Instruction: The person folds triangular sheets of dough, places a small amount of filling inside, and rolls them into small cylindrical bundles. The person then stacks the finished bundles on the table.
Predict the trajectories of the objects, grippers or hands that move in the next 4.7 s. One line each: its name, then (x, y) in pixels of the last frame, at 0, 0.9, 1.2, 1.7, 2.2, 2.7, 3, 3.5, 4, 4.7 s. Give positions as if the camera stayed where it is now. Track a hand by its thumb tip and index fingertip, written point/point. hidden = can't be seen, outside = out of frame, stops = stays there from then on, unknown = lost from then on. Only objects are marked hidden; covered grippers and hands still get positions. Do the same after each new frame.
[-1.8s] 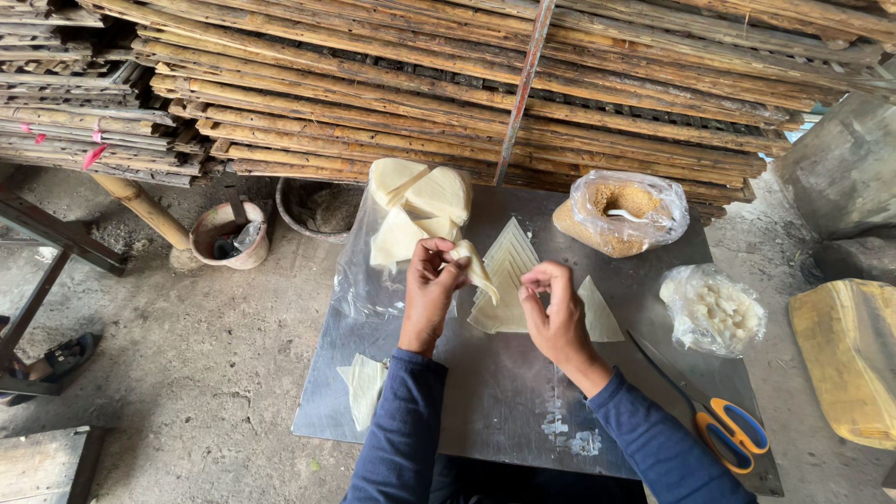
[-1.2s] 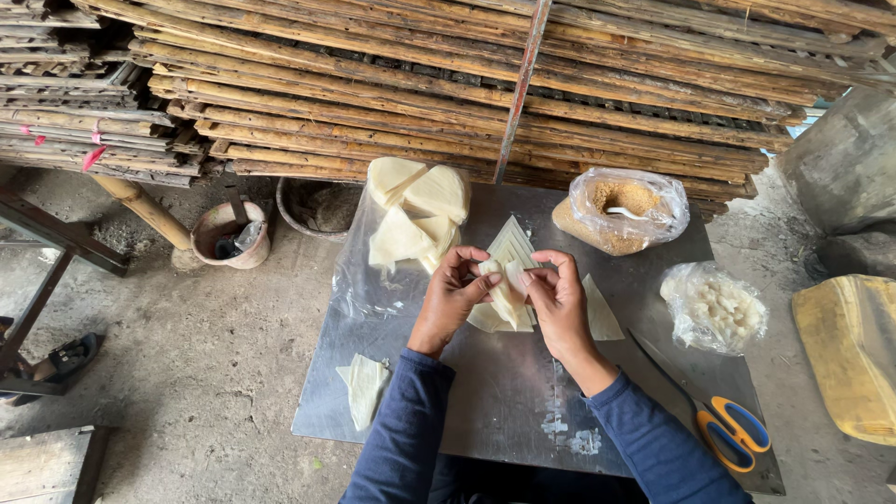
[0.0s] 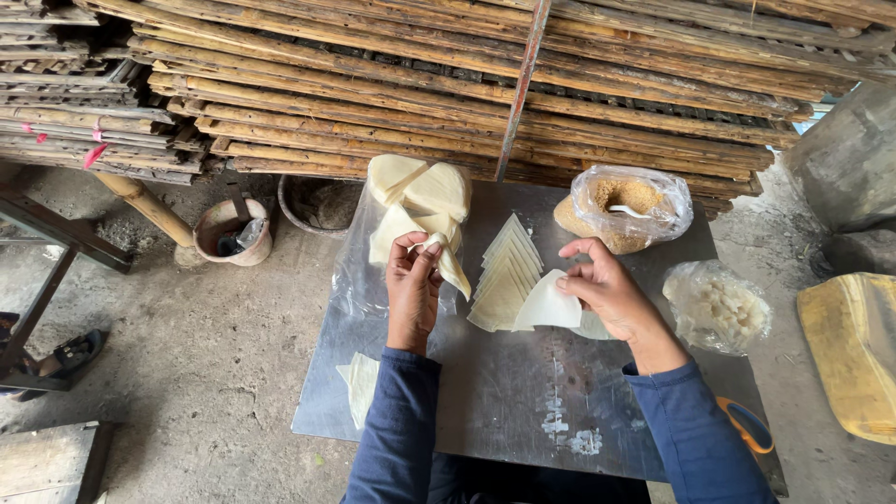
bunch of triangular dough sheets: (449, 266) (450, 267) (450, 268) (452, 265) (494, 272) (511, 284) (509, 278) (509, 293) (505, 296) (461, 273)
thin triangular dough sheet: (550, 304) (504, 295) (503, 299) (502, 300) (497, 326) stops
thin triangular dough sheet: hidden hidden hidden hidden hidden hidden hidden hidden (520, 284) (549, 262)
left hand: (434, 247)/(423, 237) (434, 246)/(423, 238) (435, 247)/(424, 238) (437, 246)/(427, 237) (492, 270)/(485, 252) (501, 281)/(500, 256) (500, 279)/(502, 253) (506, 284)/(500, 256) (501, 283)/(491, 260) (441, 255)/(429, 241)
right hand: (562, 285)/(565, 258) (508, 323)/(490, 301) (497, 338)/(476, 314) (489, 340)/(478, 315) (500, 292)/(512, 265) (527, 280)/(536, 261) (523, 288)/(535, 265) (520, 291)/(529, 269) (527, 286)/(535, 268) (577, 260)/(592, 246)

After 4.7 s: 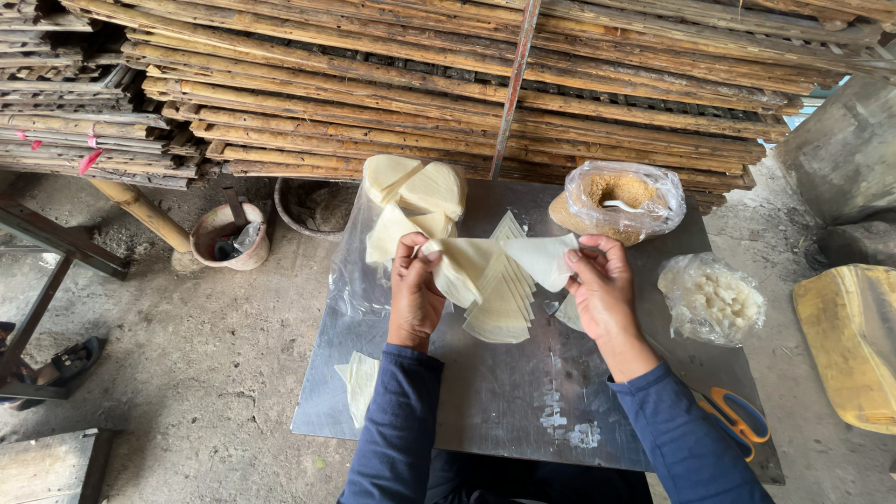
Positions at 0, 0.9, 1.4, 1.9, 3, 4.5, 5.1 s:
bunch of triangular dough sheets: (456, 272) (443, 274) (444, 274) (490, 285) (451, 274) (433, 273) (438, 273)
thin triangular dough sheet: (543, 259) (497, 300) (495, 306) (495, 328) (495, 328) hidden hidden
thin triangular dough sheet: hidden hidden hidden hidden (534, 271) (494, 318) (487, 336)
left hand: (436, 254)/(424, 241) (422, 252)/(412, 240) (424, 252)/(413, 240) (476, 266)/(470, 249) (435, 256)/(423, 244) (415, 251)/(407, 241) (420, 251)/(412, 241)
right hand: (571, 256)/(585, 242) (491, 340)/(476, 316) (488, 348)/(473, 324) (507, 294)/(522, 259) (564, 269)/(578, 250) (488, 363)/(470, 338) (499, 328)/(495, 310)

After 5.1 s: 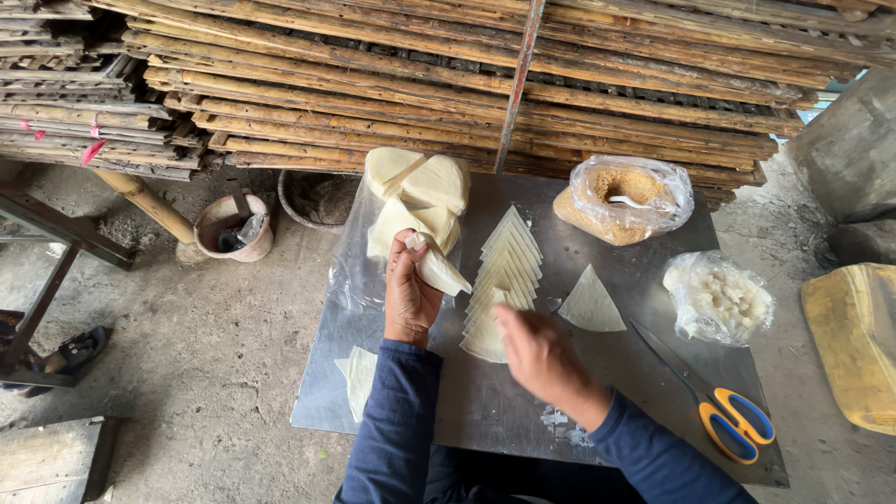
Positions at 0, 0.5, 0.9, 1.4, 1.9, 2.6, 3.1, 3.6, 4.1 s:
bunch of triangular dough sheets: (440, 269) (439, 269) (439, 269) (440, 268) (494, 283) (443, 268) stops
thin triangular dough sheet: hidden hidden hidden hidden hidden (564, 270) (494, 318) (493, 326) (492, 329)
left hand: (421, 246)/(413, 236) (421, 246)/(413, 236) (422, 246)/(414, 235) (426, 244)/(416, 235) (486, 264)/(480, 252) (428, 246)/(423, 238) stops
right hand: (501, 326)/(497, 308) (519, 292)/(510, 273) (521, 292)/(511, 280) (540, 278)/(535, 265) (491, 283)/(504, 252) (573, 251)/(585, 233) (495, 345)/(483, 323) (484, 375)/(468, 351) (479, 372)/(473, 348)

